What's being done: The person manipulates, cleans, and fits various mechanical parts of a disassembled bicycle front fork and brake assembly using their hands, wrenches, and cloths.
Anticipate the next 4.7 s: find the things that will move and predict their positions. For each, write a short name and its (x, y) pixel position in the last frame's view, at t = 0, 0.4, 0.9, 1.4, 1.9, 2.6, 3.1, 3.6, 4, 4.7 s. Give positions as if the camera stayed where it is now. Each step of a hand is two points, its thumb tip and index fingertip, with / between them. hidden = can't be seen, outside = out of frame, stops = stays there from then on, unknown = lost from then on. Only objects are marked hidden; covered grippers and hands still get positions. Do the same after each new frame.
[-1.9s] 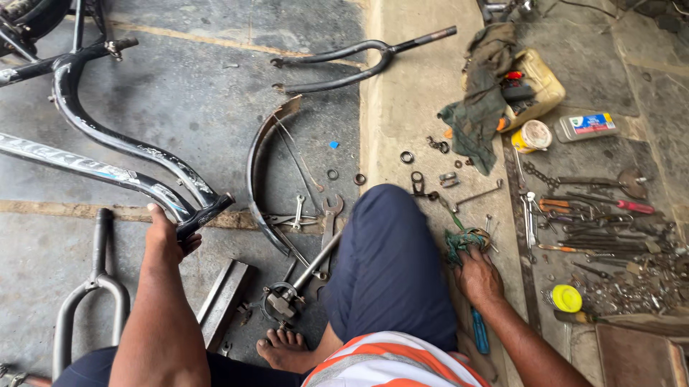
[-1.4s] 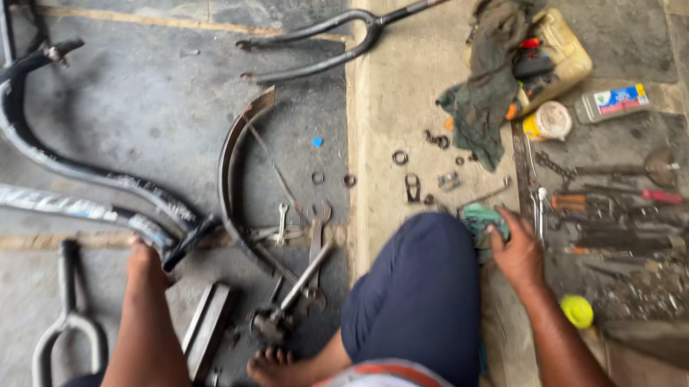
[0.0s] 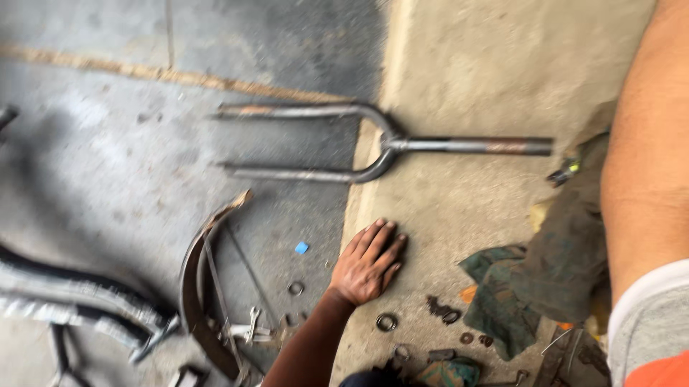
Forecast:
black bicycle frame: (54, 292) (54, 292) (82, 239) (124, 222) (82, 268) outside outside outside (18, 294) outside
black bicycle saddle: hidden hidden (251, 328) outside outside (81, 296) (15, 379) stops
left hand: (398, 263)/(403, 233) (407, 231)/(402, 199) (165, 294)/(163, 289) (174, 280)/(200, 267) (122, 311)/(137, 303) (65, 356)/(78, 344) outside (71, 343)/(93, 322) (86, 292)/(104, 265) (27, 325)/(57, 309)
right hand: (573, 70)/(587, 51) (482, 110)/(493, 86) (356, 251)/(361, 211) outside outside (163, 280)/(159, 276) (164, 329)/(153, 313) (143, 313)/(90, 320) (135, 339)/(84, 343) (127, 332)/(90, 337)

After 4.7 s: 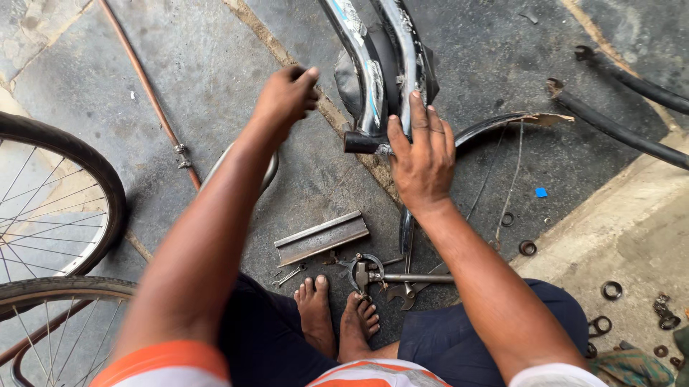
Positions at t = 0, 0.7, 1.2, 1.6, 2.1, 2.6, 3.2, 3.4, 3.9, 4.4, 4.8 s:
black bicycle frame: (379, 48) (369, 53) (340, 28) (349, 35) (384, 67) (396, 86) (386, 81) (383, 73) (369, 40) (356, 55) (366, 79)
left hand: (319, 72)/(318, 82) (315, 179)/(321, 169) (326, 100)/(346, 100) (319, 104)/(344, 116) (333, 148)/(335, 146) (345, 137)/(343, 137) (350, 135)/(348, 133) (352, 137)/(348, 137) (350, 142)/(343, 144) (357, 179)/(347, 176) (341, 161)/(338, 170)
right hand: (399, 137)/(394, 116) (401, 144)/(397, 121) (387, 162)/(383, 136) (389, 159)/(385, 136) (400, 148)/(397, 127) (400, 144)/(396, 124) (400, 140)/(390, 121) (395, 156)/(399, 120) (393, 109)/(431, 83) (399, 144)/(436, 113) (413, 134)/(427, 120)

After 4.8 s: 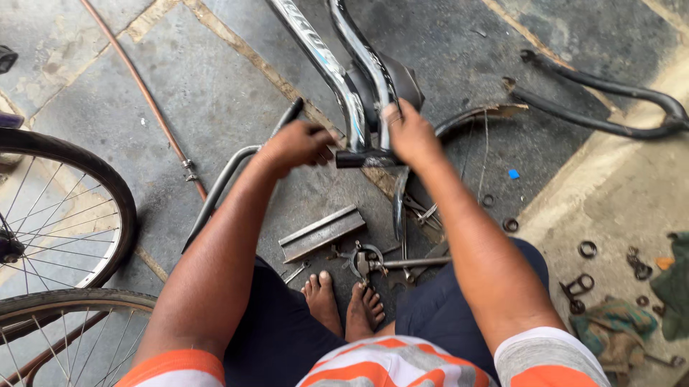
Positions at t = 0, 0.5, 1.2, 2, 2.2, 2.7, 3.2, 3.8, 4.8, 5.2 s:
black bicycle frame: (347, 65) (369, 77) stops
silver-grey bicycle fork: (245, 154) (245, 154) (245, 154) (245, 154) (245, 154) (245, 154) (245, 154) (245, 154) (265, 158) (237, 181)
curved black mudguard with wire stays: (444, 127) (440, 135) (441, 128) (440, 131) (439, 129) (440, 126) (442, 131) (433, 142) (447, 129) (441, 121)
left hand: (332, 134)/(331, 146) (333, 126)/(330, 132) (333, 121)/(337, 120) (328, 160)/(353, 138) (331, 163)/(358, 141) (319, 158)/(333, 150) (283, 162)/(292, 144) (143, 125)/(161, 116) (263, 182)/(255, 174) (273, 136)/(254, 138)
right hand: (392, 109)/(404, 100) (423, 182)/(421, 179) (403, 190)/(406, 185) (412, 199)/(414, 193) (411, 200)/(413, 194) (410, 196)/(412, 191) (412, 201)/(414, 195) (415, 203)/(421, 192) (418, 209)/(421, 196) (404, 227)/(404, 208)

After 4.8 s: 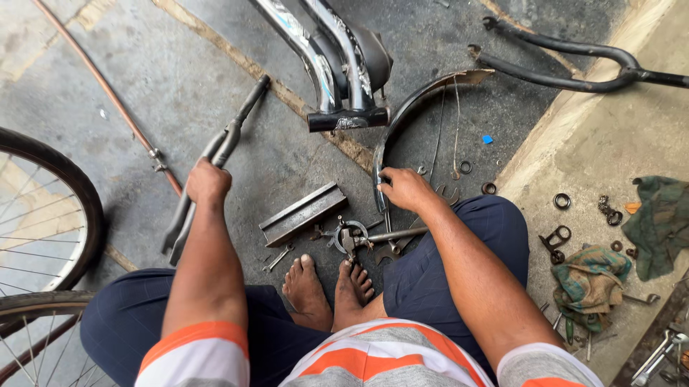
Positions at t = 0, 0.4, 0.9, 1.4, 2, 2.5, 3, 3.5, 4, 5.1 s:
green and tan rag: (590, 285) (590, 285) (590, 285) (590, 285) (580, 267) (446, 245) (247, 182) (217, 160) (215, 168) (274, 195)
silver-grey bicycle fork: (221, 148) (186, 164) (556, 154) outside outside stops
curved black mudguard with wire stays: (404, 110) (398, 102) (398, 102) (398, 102) (398, 102) (398, 102) (380, 109) (391, 119) (408, 103) (520, 91)
left hand: (221, 173)/(212, 166) (217, 112)/(200, 120) (506, 187)/(501, 183) (349, 185)/(338, 184) (414, 237)/(402, 220) (416, 231)/(403, 163) (222, 181)/(227, 151) (214, 157)/(187, 160) (220, 180)/(204, 176) (263, 192)/(262, 191)
right hand: (379, 188)/(382, 175) (361, 199)/(361, 181) (495, 276)/(501, 248) (646, 373)/(660, 386) (560, 265)/(604, 250) (469, 232)/(475, 199) (339, 190)/(350, 176) (356, 205)/(358, 190) (378, 176)/(370, 162) (532, 184)/(527, 164)

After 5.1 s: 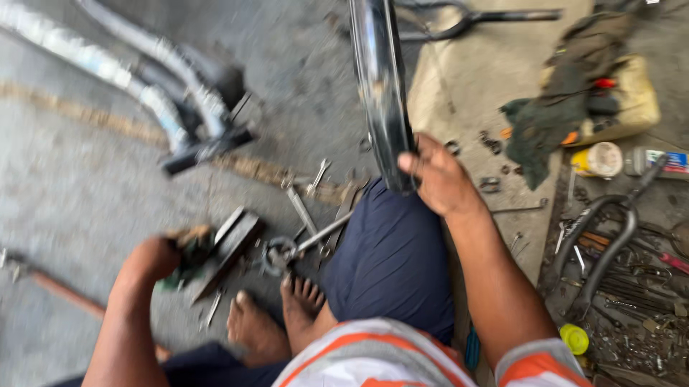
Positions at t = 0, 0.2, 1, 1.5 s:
green and tan rag: (188, 253) (189, 261) (200, 386) (200, 386)
curved black mudguard with wire stays: (379, 81) (438, 23) outside (317, 113)
left hand: (175, 254)/(174, 253) (191, 257)/(187, 255) (429, 143)/(381, 115) (380, 220)/(337, 201)
right hand: (399, 159)/(392, 142) (450, 166)/(452, 152) (428, 148)/(415, 126) (405, 113)/(384, 107)

